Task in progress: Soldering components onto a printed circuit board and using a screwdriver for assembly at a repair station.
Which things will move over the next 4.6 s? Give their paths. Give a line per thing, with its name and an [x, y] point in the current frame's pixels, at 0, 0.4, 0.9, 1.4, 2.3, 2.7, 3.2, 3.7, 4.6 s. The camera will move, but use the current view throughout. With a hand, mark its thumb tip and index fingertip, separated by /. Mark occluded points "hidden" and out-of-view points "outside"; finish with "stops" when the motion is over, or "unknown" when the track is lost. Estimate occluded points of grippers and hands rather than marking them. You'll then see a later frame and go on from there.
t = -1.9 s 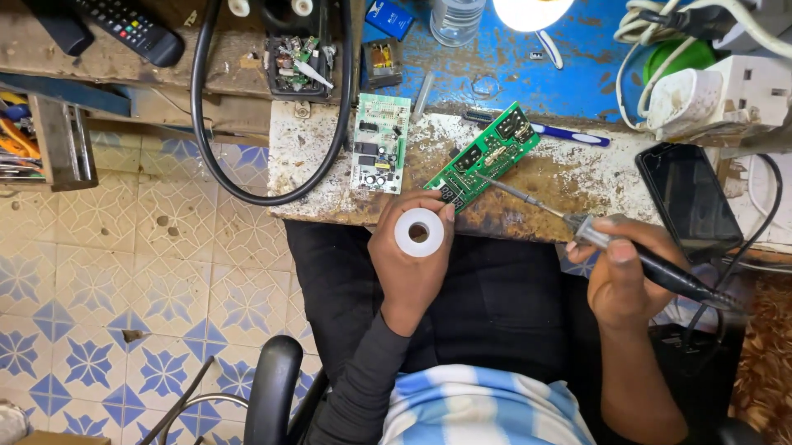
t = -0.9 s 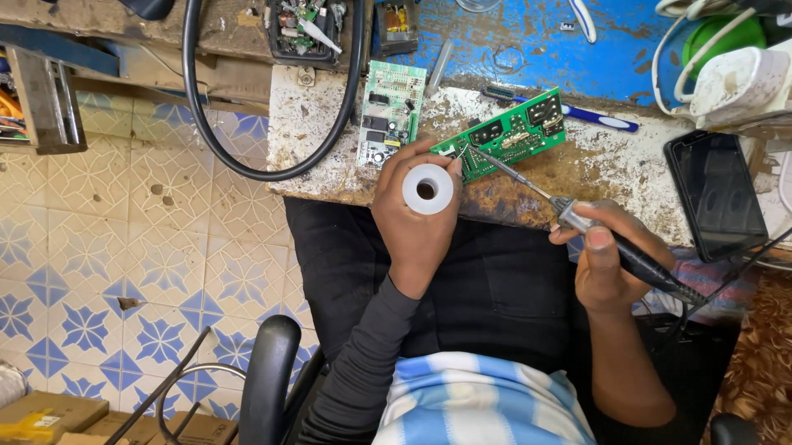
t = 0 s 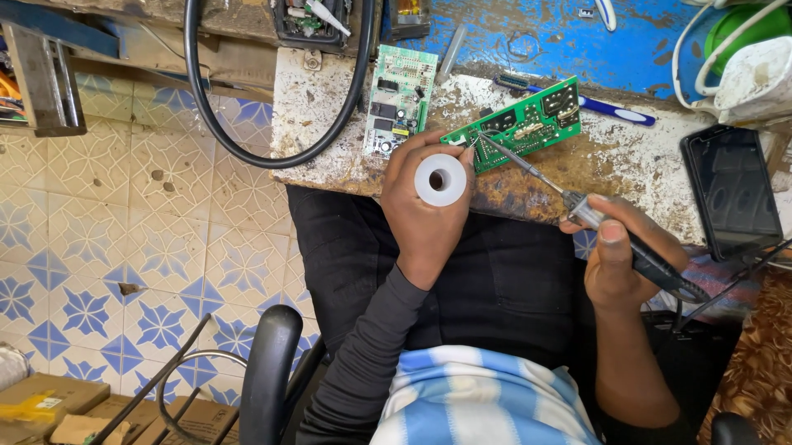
white solder wire spool: [439, 180] [441, 179] [445, 181] [448, 181] [448, 182] [451, 182] [449, 180] [445, 184] [474, 271]
soldering iron: [589, 215] [587, 214] [587, 217] [586, 217] [586, 218] [586, 219] [586, 219] [586, 222] [569, 261]
green circuit board with digit display: [514, 126] [514, 124] [514, 124] [514, 125] [514, 123] [514, 124] [513, 124] [514, 127] [528, 147]
left hand: [470, 161]/[457, 151] [471, 161]/[458, 148] [472, 160]/[460, 150] [475, 162]/[462, 149] [475, 164]/[462, 149] [476, 163]/[464, 150] [476, 164]/[461, 148] [472, 168]/[459, 149] [525, 276]/[507, 262]
right hand: [609, 225]/[594, 201] [604, 225]/[591, 200] [606, 230]/[591, 206] [604, 230]/[589, 207] [605, 231]/[592, 207] [605, 232]/[591, 208] [608, 233]/[594, 208] [606, 236]/[595, 211] [542, 277]/[561, 259]

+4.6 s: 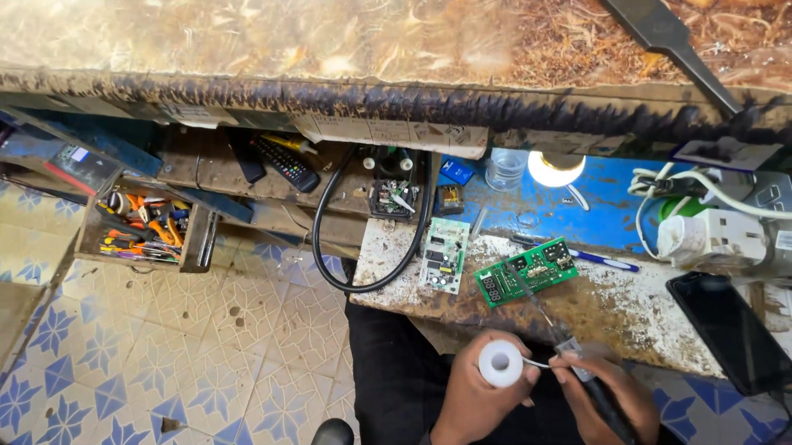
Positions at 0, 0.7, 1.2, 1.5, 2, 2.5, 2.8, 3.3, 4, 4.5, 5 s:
white solder wire spool: [500, 363] [464, 313] [461, 307] [460, 307] [460, 307] [460, 306] [460, 306] [460, 303] [463, 307] stops
soldering iron: [574, 358] [635, 337] [596, 331] [596, 333] [597, 335] [595, 333] [595, 333] [594, 333] [595, 334] [596, 335] [596, 340]
green circuit board with digit display: [527, 272] [524, 264] stops
left hand: [539, 366]/[525, 358] [489, 302]/[481, 289] [485, 297]/[473, 284] [484, 296]/[472, 285] [484, 296]/[472, 285] [484, 295]/[472, 284] [484, 295]/[471, 282] [484, 292]/[471, 279] [488, 296]/[474, 282] stops
right hand: [556, 374]/[567, 356] [645, 361]/[639, 338] [610, 342]/[601, 322] [609, 341]/[600, 323] [611, 344]/[601, 327] [609, 345]/[601, 326] [609, 343]/[600, 326] [608, 344]/[601, 326] [609, 347]/[601, 328] [608, 346]/[601, 326] [610, 353]/[603, 332]

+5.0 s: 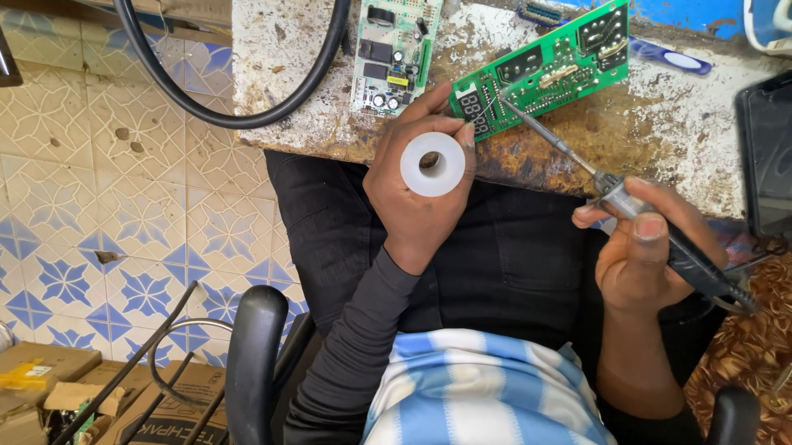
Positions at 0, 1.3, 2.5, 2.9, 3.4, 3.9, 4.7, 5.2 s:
white solder wire spool: [432, 164] [436, 159] [436, 157] [444, 161] [448, 161] [440, 163] stops
right hand: [645, 225]/[633, 186] [629, 226]/[618, 191] [629, 222]/[618, 184] [634, 227]/[619, 191] [632, 224]/[616, 189] [629, 233]/[617, 201] [631, 230]/[621, 193] [635, 233]/[619, 194]

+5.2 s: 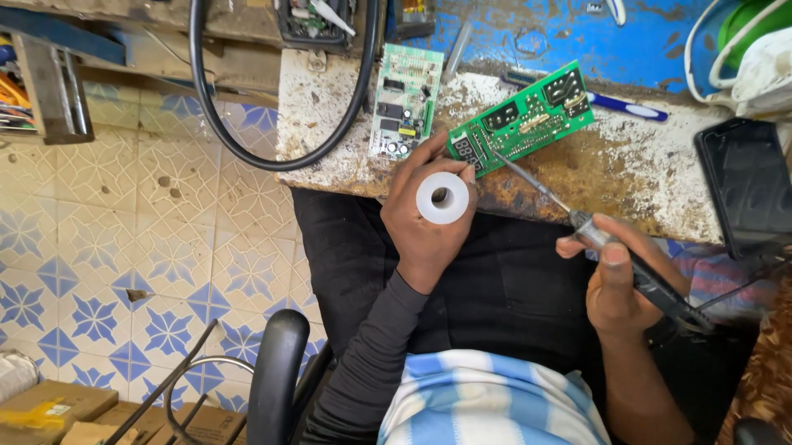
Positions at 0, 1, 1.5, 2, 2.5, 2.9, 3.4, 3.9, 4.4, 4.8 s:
white solder wire spool: [442, 198] [248, 123] [311, 118] stops
soldering iron: [595, 236] [701, 270] [700, 286] [501, 346] [578, 191] [632, 189] [621, 182] [598, 137] [592, 160] [591, 156]
green circuit board with digit display: [522, 121] [601, 192] stops
left hand: [472, 181]/[459, 161] [292, 98]/[257, 115] [392, 214]/[360, 186] [539, 395]/[557, 349] [577, 212]/[621, 218] [664, 227]/[640, 240] [667, 213]/[613, 249] [638, 164]/[602, 85] [600, 182]/[604, 178] [585, 167]/[595, 199]
right hand: [610, 250]/[597, 219] [740, 265]/[697, 246] [706, 279]/[665, 285] unknown

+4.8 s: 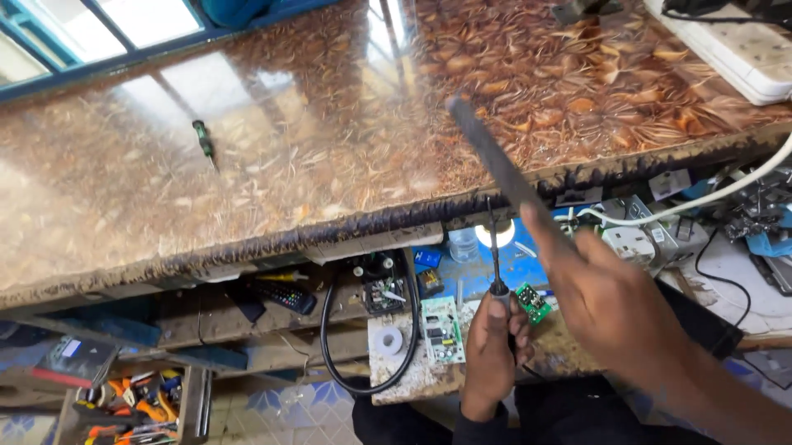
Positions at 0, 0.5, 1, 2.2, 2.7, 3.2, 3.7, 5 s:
white solder wire spool: [387, 340] [387, 340] [387, 340] [387, 340] [387, 340] [384, 332] [498, 401] [473, 362]
soldering iron: [500, 298] [498, 302] [499, 303] [467, 361] [564, 395] hidden hidden [596, 344]
green circuit board with digit display: [532, 304] [532, 304] [532, 304] [532, 304] [532, 304] [532, 304] [532, 304] [498, 310]
flat metal file: [504, 171] [486, 191] [501, 179] [521, 126] [516, 123] [512, 120] [512, 120] hidden
left hand: [496, 300]/[517, 315] [486, 301]/[518, 326] [485, 303]/[523, 315] [473, 365]/[469, 363] [541, 393]/[544, 369] [397, 334]/[372, 326] [523, 394]/[512, 394] [488, 347]/[481, 339]
right hand: [545, 274]/[533, 210] [539, 279]/[524, 224] [551, 275]/[535, 214] [605, 409]/[595, 342] [594, 436]/[579, 414] unknown

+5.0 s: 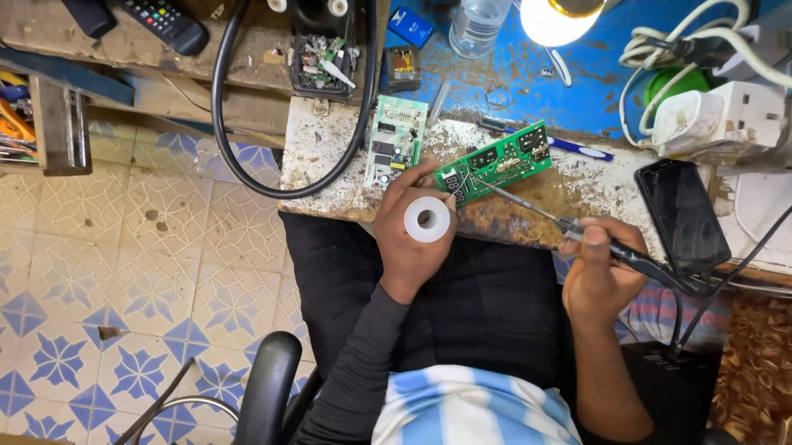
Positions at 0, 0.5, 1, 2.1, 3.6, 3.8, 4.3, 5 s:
soldering iron: [584, 235] [579, 234] [573, 240] [570, 249] [573, 245] [573, 247] [569, 247] [590, 253]
right hand: [596, 232]/[592, 226] [592, 229]/[583, 226] [582, 244]/[577, 234] [574, 253]/[569, 245] [585, 247]/[580, 236] [584, 249]/[577, 239] [578, 252]/[571, 243] [601, 256]/[596, 247]

